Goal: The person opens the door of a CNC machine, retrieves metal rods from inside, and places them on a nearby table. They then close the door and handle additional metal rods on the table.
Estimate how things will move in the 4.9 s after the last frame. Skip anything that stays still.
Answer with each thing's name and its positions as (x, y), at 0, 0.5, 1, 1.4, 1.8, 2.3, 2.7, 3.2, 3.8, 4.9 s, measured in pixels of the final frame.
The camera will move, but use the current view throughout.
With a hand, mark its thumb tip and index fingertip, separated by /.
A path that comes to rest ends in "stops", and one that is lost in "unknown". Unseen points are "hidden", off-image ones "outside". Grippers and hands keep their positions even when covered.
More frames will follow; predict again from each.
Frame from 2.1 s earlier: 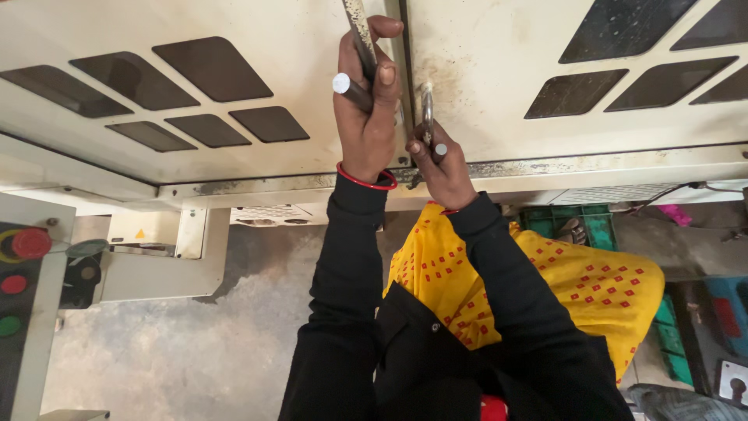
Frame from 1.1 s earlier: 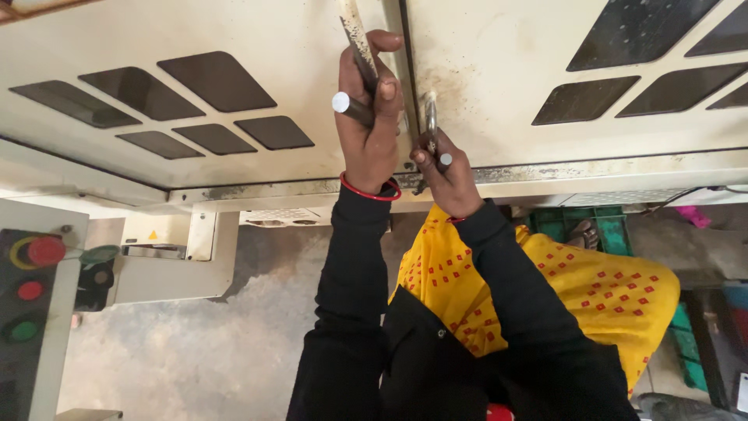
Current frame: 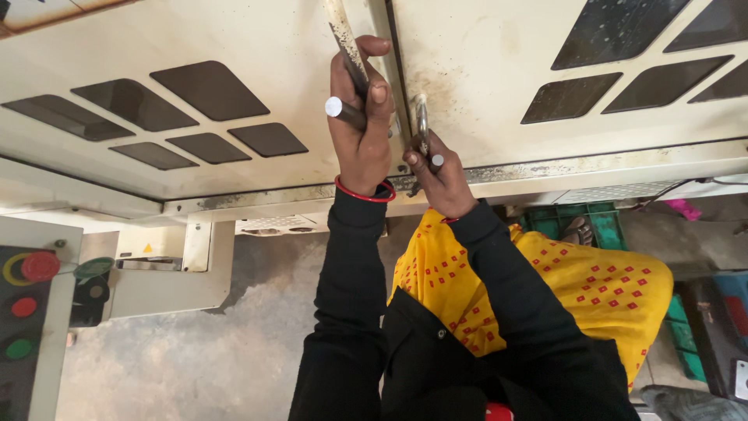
thick metal rod: (347, 113) (347, 112) (346, 113) (347, 113) (346, 113) (345, 118) (345, 123) (337, 134) (349, 147) (359, 133)
left hand: (382, 85)/(379, 56) (381, 85)/(379, 54) (381, 85)/(380, 55) (382, 86)/(379, 55) (382, 85)/(378, 55) (381, 89)/(376, 56) (382, 92)/(375, 55) (382, 98)/(368, 56) (388, 108)/(365, 69) (388, 90)/(375, 54)

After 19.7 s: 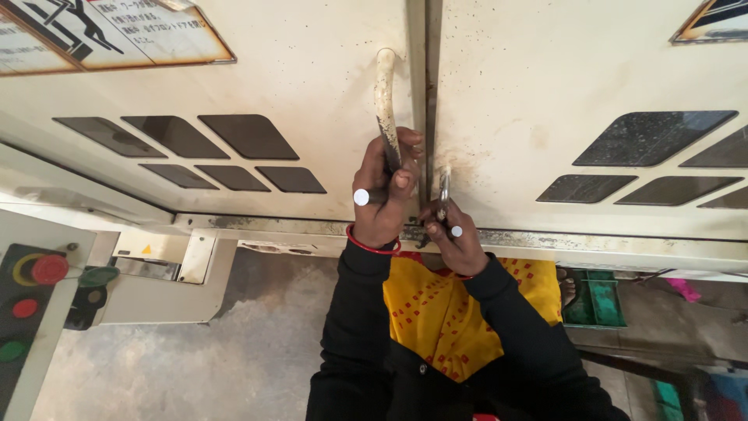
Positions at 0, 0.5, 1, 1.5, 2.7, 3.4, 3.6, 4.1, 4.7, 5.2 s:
thin metal rod: (453, 232) (454, 231) (453, 230) (454, 231) (454, 231) (468, 230) (470, 230) (454, 229) stops
left hand: (407, 173)/(411, 138) (394, 168)/(392, 132) (393, 166)/(390, 132) (394, 166)/(390, 130) (394, 166)/(390, 130) (415, 168)/(411, 131) (415, 168)/(411, 131) (389, 168)/(387, 136) (394, 166)/(391, 136) (395, 165)/(385, 133)
right hand: (428, 221)/(425, 216) (428, 220)/(426, 213) (428, 221)/(426, 214) (429, 220)/(425, 215) (428, 221)/(426, 214) (443, 219)/(438, 215) (445, 219)/(437, 216) (429, 218)/(426, 213) stops

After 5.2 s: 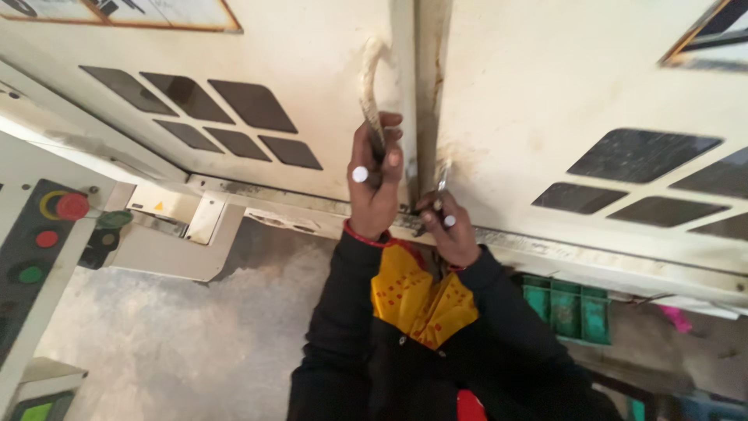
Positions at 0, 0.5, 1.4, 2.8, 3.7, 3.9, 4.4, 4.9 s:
thick metal rod: (368, 177) (366, 179) (365, 187) (366, 186) (375, 183) (377, 187) (339, 180) (334, 167)
thin metal rod: (446, 220) (446, 219) (450, 222) (448, 223) (463, 227) (468, 229) (452, 224) (449, 222)
cream sliding machine door with large painted handle: (248, 63) (248, 63) (248, 63) (248, 63) (261, 63) (264, 65) (217, 58) (217, 58)
cream sliding machine door with small chrome handle: (596, 115) (596, 115) (596, 115) (596, 115) (596, 115) (626, 127) (585, 121) (585, 120)
left hand: (398, 150)/(393, 119) (396, 149)/(392, 122) (397, 159)/(397, 126) (398, 158)/(396, 124) (409, 163)/(416, 131) (411, 165)/(414, 135) (368, 152)/(368, 119) (358, 136)/(370, 126)
right hand: (424, 210)/(424, 205) (423, 214)/(420, 206) (427, 208)/(424, 208) (426, 209)/(423, 206) (440, 214)/(436, 211) (445, 216)/(441, 214) (431, 212)/(428, 208) (429, 208)/(428, 208)

